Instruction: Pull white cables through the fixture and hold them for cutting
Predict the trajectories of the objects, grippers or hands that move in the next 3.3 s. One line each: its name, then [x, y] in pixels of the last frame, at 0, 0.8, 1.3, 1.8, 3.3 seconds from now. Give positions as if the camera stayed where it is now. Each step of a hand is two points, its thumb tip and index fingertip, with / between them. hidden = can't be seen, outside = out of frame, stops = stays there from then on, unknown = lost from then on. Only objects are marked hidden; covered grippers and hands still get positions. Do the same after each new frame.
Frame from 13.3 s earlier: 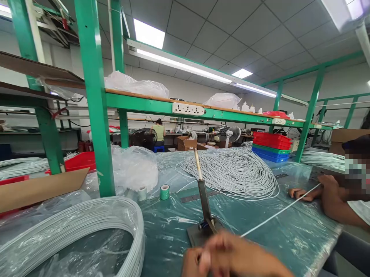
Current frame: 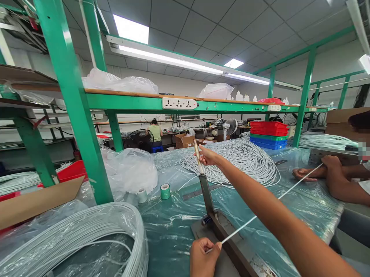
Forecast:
white cable: [246, 224] [228, 237] [229, 236] [215, 226] [242, 221]
cable cutter lever with blade: [203, 179] [276, 237] [274, 246] [268, 231] [202, 178]
left hand: [219, 240]/[214, 254] [222, 238]/[218, 251] [224, 237]/[219, 251] [214, 234]/[215, 244] unknown
right hand: [200, 144]/[194, 155] [297, 245]/[274, 232] outside [304, 234]/[272, 229] [267, 179]/[266, 190]

